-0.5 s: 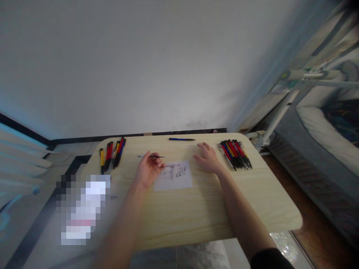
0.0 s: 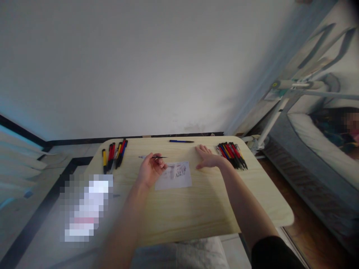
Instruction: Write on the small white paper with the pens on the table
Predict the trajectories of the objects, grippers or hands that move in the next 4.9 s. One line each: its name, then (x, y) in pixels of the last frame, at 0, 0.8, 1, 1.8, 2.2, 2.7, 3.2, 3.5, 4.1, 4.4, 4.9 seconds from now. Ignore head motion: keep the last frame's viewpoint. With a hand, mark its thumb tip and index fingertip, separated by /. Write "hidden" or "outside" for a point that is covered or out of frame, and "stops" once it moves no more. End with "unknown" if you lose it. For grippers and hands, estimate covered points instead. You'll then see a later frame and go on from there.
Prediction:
thin black pen refill: (160, 158) (162, 158) (162, 159) (165, 161) (168, 161) (168, 161) (168, 160) (168, 161) (168, 160) (168, 161) (172, 156)
left hand: (154, 154)/(160, 155) (156, 155)/(161, 157) (157, 155)/(163, 157) (162, 156)/(164, 161) (165, 158)/(162, 152) (163, 156)/(150, 148) (162, 156)/(150, 147) (161, 155)/(151, 147) (155, 153)/(146, 147) (152, 152)/(143, 147) (152, 152)/(142, 148)
right hand: (198, 168)/(195, 147) (188, 157)/(189, 147) (173, 160)/(172, 155) (171, 164)/(170, 164) (174, 164)/(172, 164) (173, 165)/(171, 165) (173, 165)/(171, 165) (174, 165)/(172, 165) (174, 165)/(172, 164) (175, 164)/(173, 164) (179, 161)/(177, 160)

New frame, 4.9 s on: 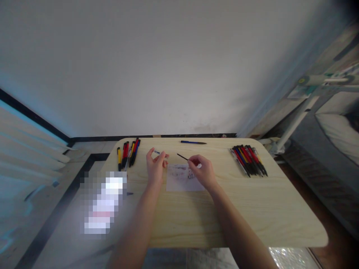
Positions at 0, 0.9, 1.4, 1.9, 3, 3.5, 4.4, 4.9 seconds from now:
clear pen barrel: (160, 154) (168, 155) (170, 155) (168, 156) (170, 159) stops
thin black pen refill: (184, 158) (189, 153) (190, 153) (190, 153) (199, 175) (196, 178) (191, 181) (193, 182)
left hand: (164, 153)/(155, 148) (171, 156)/(162, 148) (176, 158)/(167, 148) (169, 155)/(164, 147) (173, 159)/(168, 150) stops
right hand: (191, 163)/(189, 162) (194, 159)/(194, 159) (194, 158)/(194, 159) (194, 158)/(194, 158) (207, 181)/(207, 182) (203, 184)/(202, 185) (198, 184)/(196, 187) (197, 173)/(195, 174)

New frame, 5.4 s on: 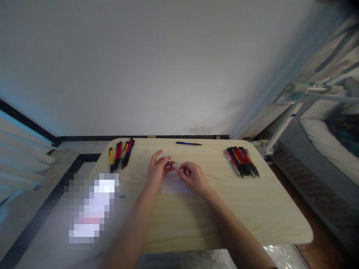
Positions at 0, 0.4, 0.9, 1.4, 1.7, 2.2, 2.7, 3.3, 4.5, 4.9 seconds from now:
short black pen tip: (171, 165) (176, 167) (179, 165) (181, 166) (182, 166) (183, 167) (183, 167) (185, 165) (189, 167) (188, 169)
left hand: (168, 158)/(162, 151) (172, 159)/(166, 151) (176, 161)/(170, 152) (176, 160)/(173, 155) (175, 160)/(172, 155) (174, 159)/(171, 155) stops
right hand: (181, 171)/(181, 170) (180, 172)/(180, 170) (181, 171)/(179, 168) (182, 170)/(180, 167) (183, 170)/(181, 168) (184, 170)/(182, 169) (185, 170)/(183, 169) (188, 169)/(186, 167) (191, 171)/(191, 170) (191, 172)/(191, 171)

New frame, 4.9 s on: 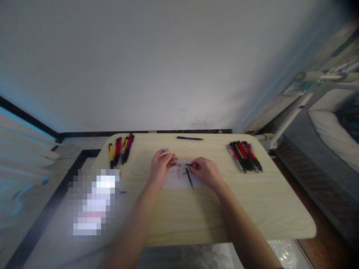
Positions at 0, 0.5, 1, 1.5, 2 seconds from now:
right hand: (192, 168)/(192, 167) (196, 165)/(194, 166) (197, 168)/(192, 168) (202, 161)/(195, 156) (214, 202)/(210, 169)

